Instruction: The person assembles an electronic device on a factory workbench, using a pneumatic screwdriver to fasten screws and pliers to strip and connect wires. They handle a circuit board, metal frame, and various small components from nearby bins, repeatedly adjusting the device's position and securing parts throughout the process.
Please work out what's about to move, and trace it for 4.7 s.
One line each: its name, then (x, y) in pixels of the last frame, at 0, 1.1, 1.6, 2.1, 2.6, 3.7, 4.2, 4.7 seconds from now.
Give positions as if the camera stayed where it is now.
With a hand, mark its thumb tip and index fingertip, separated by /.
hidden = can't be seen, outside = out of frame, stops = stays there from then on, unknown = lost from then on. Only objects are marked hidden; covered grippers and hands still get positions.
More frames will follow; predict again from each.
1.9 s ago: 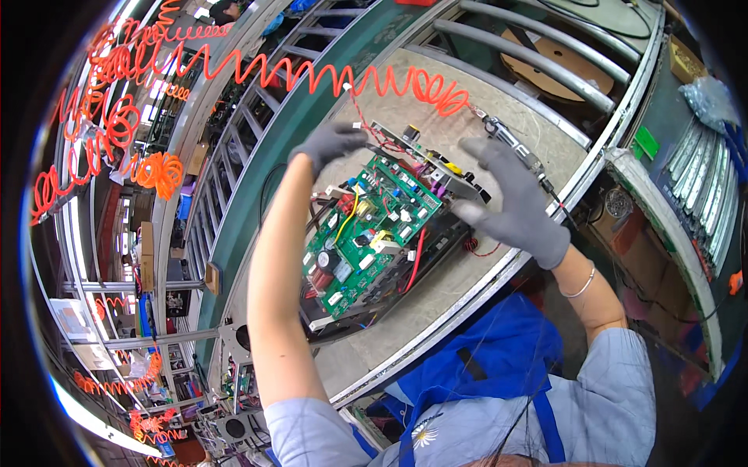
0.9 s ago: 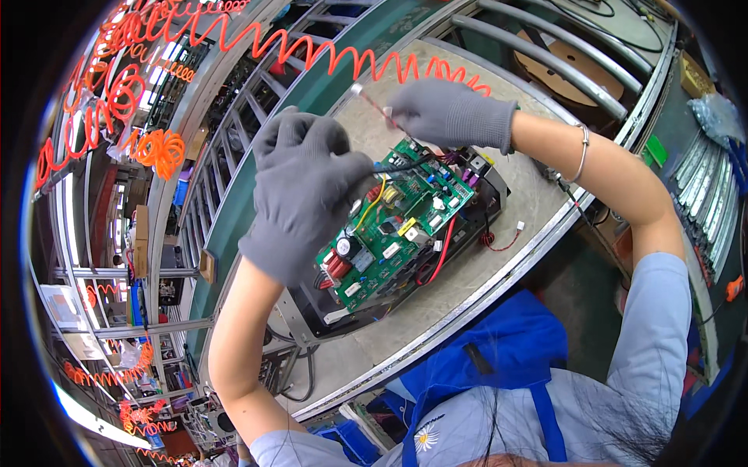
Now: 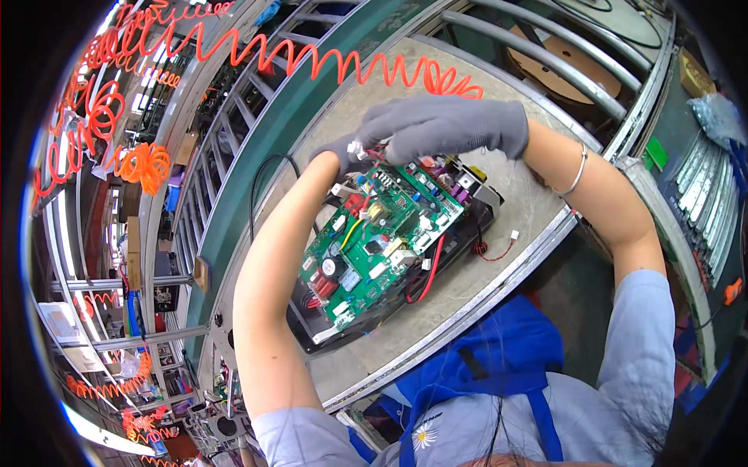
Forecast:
open device chassis with green circuit board: (386, 242) (383, 253) (387, 255) (382, 257) (374, 263) (392, 259) stops
left hand: (383, 163)/(376, 155) (432, 251)/(443, 264) (461, 210)/(449, 214) (347, 186)/(343, 183) (460, 282)/(439, 259) (455, 266)/(444, 247) (445, 219)/(456, 201) (462, 197)/(464, 182)
right hand: (402, 164)/(364, 149) (373, 150)/(375, 149) (372, 154)/(370, 154) (383, 182)/(378, 158) (317, 256)/(295, 211) (488, 249)/(482, 226) (450, 245)/(464, 218) (451, 223)/(459, 215)

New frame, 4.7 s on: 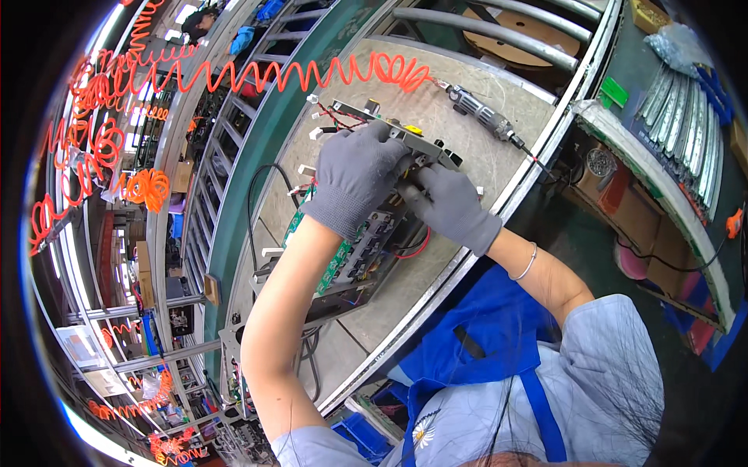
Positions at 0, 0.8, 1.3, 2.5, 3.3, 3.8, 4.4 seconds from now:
open device chassis with green circuit board: (356, 228) (356, 228) (356, 228) (365, 218) (364, 215) (369, 207) (338, 236)
left hand: (406, 162)/(406, 149) (379, 142)/(378, 134) (377, 149)/(374, 142) (369, 123)/(363, 125) (350, 115)/(347, 113) (361, 111)/(355, 112) (394, 162)/(358, 147)
right hand: (407, 190)/(416, 183) (404, 191)/(412, 185) (409, 174)/(400, 170) (427, 176)/(435, 151) (420, 159)/(418, 131) (448, 165)/(449, 131) (440, 300)/(433, 292)

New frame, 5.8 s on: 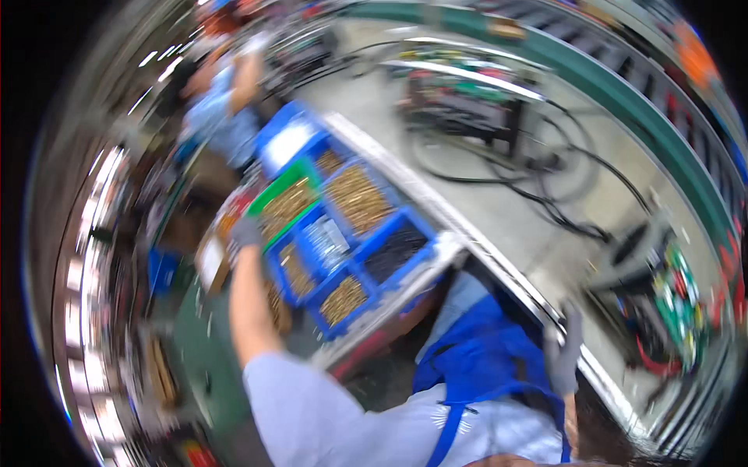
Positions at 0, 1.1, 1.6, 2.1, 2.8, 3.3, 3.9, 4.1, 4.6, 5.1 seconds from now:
green-handled long-nose pliers: hidden (646, 391) (655, 394) (663, 392) (654, 372) (638, 388) (641, 378) (639, 383) (642, 387) (659, 393)
left hand: (247, 226)/(242, 227) (711, 343)/(718, 339) (703, 347)/(706, 346) (703, 341)/(704, 338) (706, 342)/(706, 340) (702, 337)/(703, 336) stops
right hand: (545, 327)/(561, 304) (632, 402)/(637, 375) (649, 403)/(654, 377) (655, 402)/(662, 375) (641, 376)/(642, 366) (630, 394)/(630, 374) (624, 387)/(629, 374) (620, 403)/(625, 380) (626, 397)/(629, 375) (641, 409)/(654, 384)

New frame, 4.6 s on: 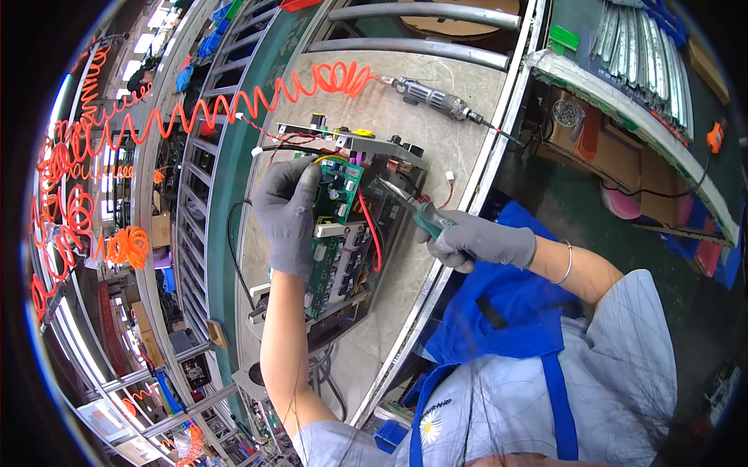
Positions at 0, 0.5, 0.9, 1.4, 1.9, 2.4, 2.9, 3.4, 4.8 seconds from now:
green-handled long-nose pliers: (424, 214) (401, 233) (387, 232) (378, 235) (380, 237) (397, 232) (424, 244) (422, 203) (481, 205)
left hand: (313, 171)/(314, 163) (316, 170)/(315, 164) (319, 169)/(318, 163) (320, 168)/(319, 162) (321, 166)/(321, 162) (319, 167)/(319, 162) (322, 167)/(322, 163) (312, 164)/(314, 161) (313, 152)/(312, 147)
right hand: (439, 254)/(419, 244) (432, 255)/(389, 268) (395, 253)/(368, 252) (398, 254)/(346, 258) (376, 264)/(352, 259) (415, 271)/(399, 262) (441, 278)/(420, 260) (440, 233)/(413, 226) (506, 235)/(477, 221)

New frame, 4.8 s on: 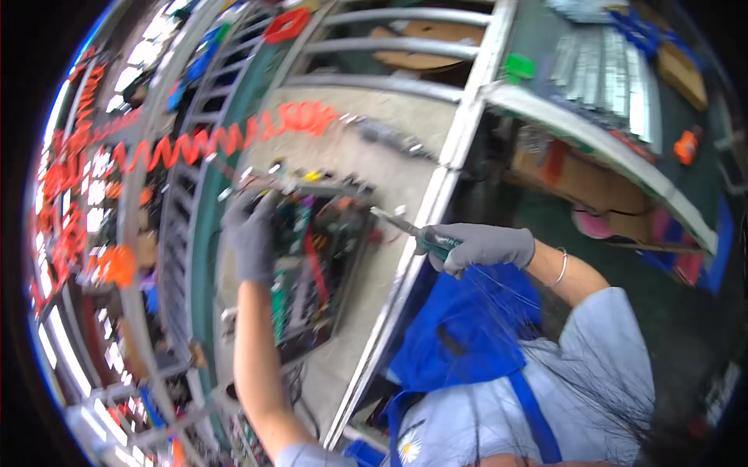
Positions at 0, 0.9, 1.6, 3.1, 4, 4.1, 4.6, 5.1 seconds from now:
green-handled long-nose pliers: (425, 237) (529, 77) (529, 77) (529, 77) hidden hidden hidden hidden
long silver metal bar: hidden hidden hidden hidden (374, 271) (348, 254) (333, 237) (212, 350)
left hand: (275, 190)/(275, 185) (317, 324)/(308, 309) (368, 318)/(363, 306) (448, 330)/(441, 309) (352, 351)/(333, 342) (323, 325)/(291, 314) (274, 337)/(238, 332) (198, 394)/(200, 364)
right hand: (449, 265)/(424, 251) (583, 64)/(593, 67) (654, 126)/(657, 131) (561, 151)/(550, 132) (351, 292)/(376, 281) (332, 280)/(370, 265) (285, 254)/(326, 239) (222, 202)/(216, 178)

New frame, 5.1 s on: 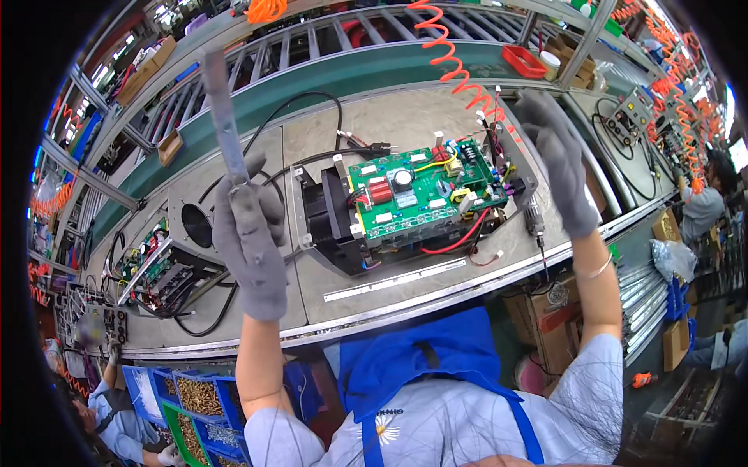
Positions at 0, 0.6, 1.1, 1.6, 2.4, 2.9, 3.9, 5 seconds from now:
long silver metal bar: (236, 163) (312, 165) (410, 228) (423, 213) (418, 214) (403, 213) (368, 229) (368, 229)
left hand: (244, 185)/(273, 164) (302, 185)/(310, 172) (465, 239)/(457, 216) (475, 221)/(460, 212) (468, 208)/(459, 187) (464, 211)/(461, 178) (319, 239)/(316, 237) (506, 193)/(496, 166)
right hand: (531, 141)/(514, 114) (497, 139)/(493, 120) (512, 154)/(505, 149) (513, 153)/(511, 156) (503, 157)/(506, 160) (505, 149)/(508, 148) (526, 151)/(522, 143) (510, 153)/(505, 149)

